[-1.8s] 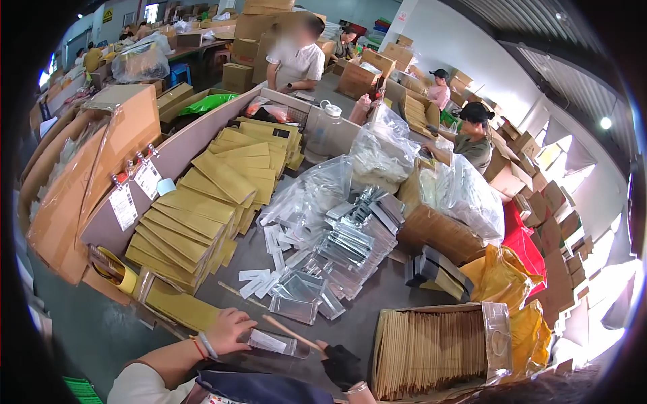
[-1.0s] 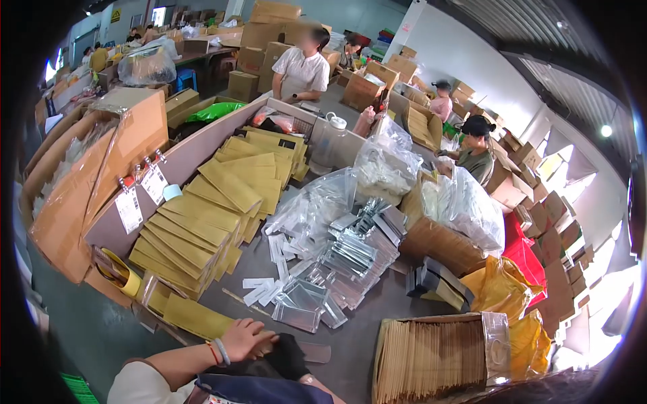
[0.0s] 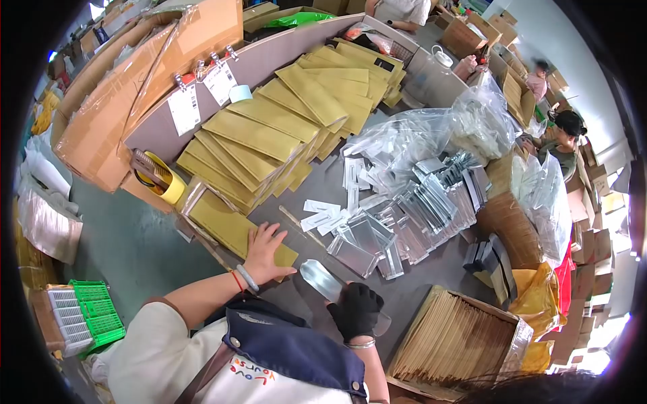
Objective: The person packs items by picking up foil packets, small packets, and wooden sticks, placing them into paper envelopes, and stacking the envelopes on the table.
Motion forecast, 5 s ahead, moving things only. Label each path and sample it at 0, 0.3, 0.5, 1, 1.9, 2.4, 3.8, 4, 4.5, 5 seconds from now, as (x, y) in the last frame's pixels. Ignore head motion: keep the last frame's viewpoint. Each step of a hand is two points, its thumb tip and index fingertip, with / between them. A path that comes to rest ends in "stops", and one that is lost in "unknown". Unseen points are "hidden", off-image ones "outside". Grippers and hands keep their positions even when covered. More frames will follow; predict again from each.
clear plastic guide strip: (342, 295) (325, 293) (309, 276) (327, 291) (327, 291) (327, 291) (337, 299) (336, 298) (305, 274) (327, 290)
yellow paper envelope: (241, 232) (242, 232) (240, 232) (243, 238) (246, 238) (246, 238) (243, 142) stops
small white packet: hidden hidden hidden (349, 248) (321, 289) (315, 289) hidden hidden hidden hidden
small white packet: hidden hidden hidden hidden (331, 222) (331, 222) (331, 222) (331, 222) (331, 222) (354, 248)
wooden sticks: hidden hidden hidden hidden (388, 290) (329, 285) hidden hidden hidden hidden
left hand: (292, 271)/(283, 233) (291, 273)/(284, 235) (302, 254)/(300, 226) (337, 249)/(337, 241) (308, 293)/(317, 276) (292, 291)/(310, 268) (287, 268)/(287, 237) (291, 270)/(283, 233) (307, 256)/(307, 227) (337, 248)/(348, 240)
right hand: (328, 304)/(349, 286) (305, 298)/(322, 278) (301, 284)/(319, 262) (431, 354)/(438, 357) (403, 325)/(408, 317) (344, 301)/(347, 293) (332, 310)/(350, 293) (329, 308)/(347, 290) (304, 286)/(320, 263) (438, 355)/(444, 357)

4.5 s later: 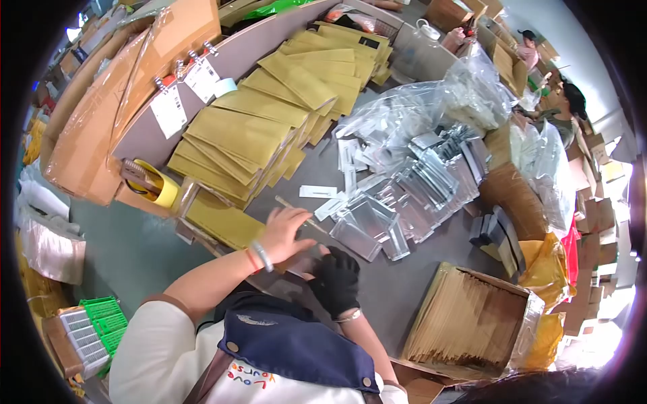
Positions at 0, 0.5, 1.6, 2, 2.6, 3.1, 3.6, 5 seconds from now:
clear plastic guide strip: (308, 264) (332, 278) (332, 278) (332, 278) (332, 278) (336, 273) (344, 283) hidden
yellow paper envelope: (241, 230) (242, 232) (244, 233) (241, 233) (253, 239) (237, 209) (235, 135) (235, 136)
pile of yellow envelopes: (253, 126) (253, 126) (253, 126) (253, 126) (253, 126) (253, 126) (253, 126) (267, 114)
small white packet: (331, 206) (356, 232) (323, 276) (318, 273) hidden hidden hidden hidden
wooden sticks: hidden hidden hidden (350, 271) (327, 275) hidden hidden hidden
left hand: (309, 245)/(305, 215) (339, 233)/(349, 224) (314, 282)/(323, 267) (282, 278)/(297, 249) (299, 284)/(317, 256) (297, 256)/(296, 255) (292, 258)/(283, 220) (244, 200)/(240, 143)
right hand: (308, 276)/(322, 251) (451, 334)/(458, 336) (455, 336)/(458, 333) (380, 296)/(379, 287) (339, 282)/(342, 277) (323, 290)/(339, 267) (333, 294)/(353, 272) (368, 291)/(389, 286)

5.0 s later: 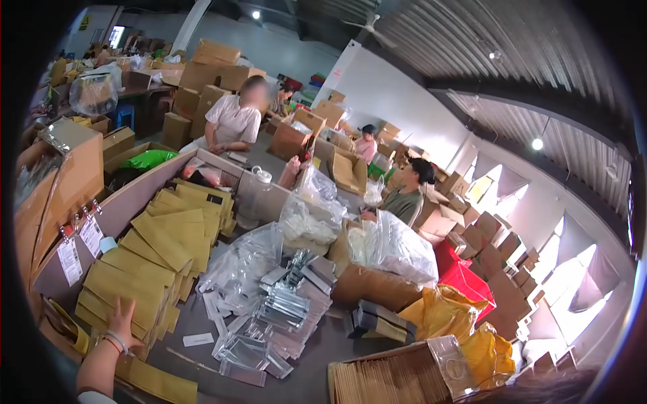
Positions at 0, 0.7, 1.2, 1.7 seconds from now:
yellow paper envelope: (123, 294) (142, 268) (135, 272) (135, 276)
pile of yellow envelopes: (144, 275) (158, 257) (147, 260) (148, 267)
left hand: (143, 351)/(128, 300) (153, 319)/(146, 273) (154, 316)/(149, 272) (198, 342)/(194, 331)

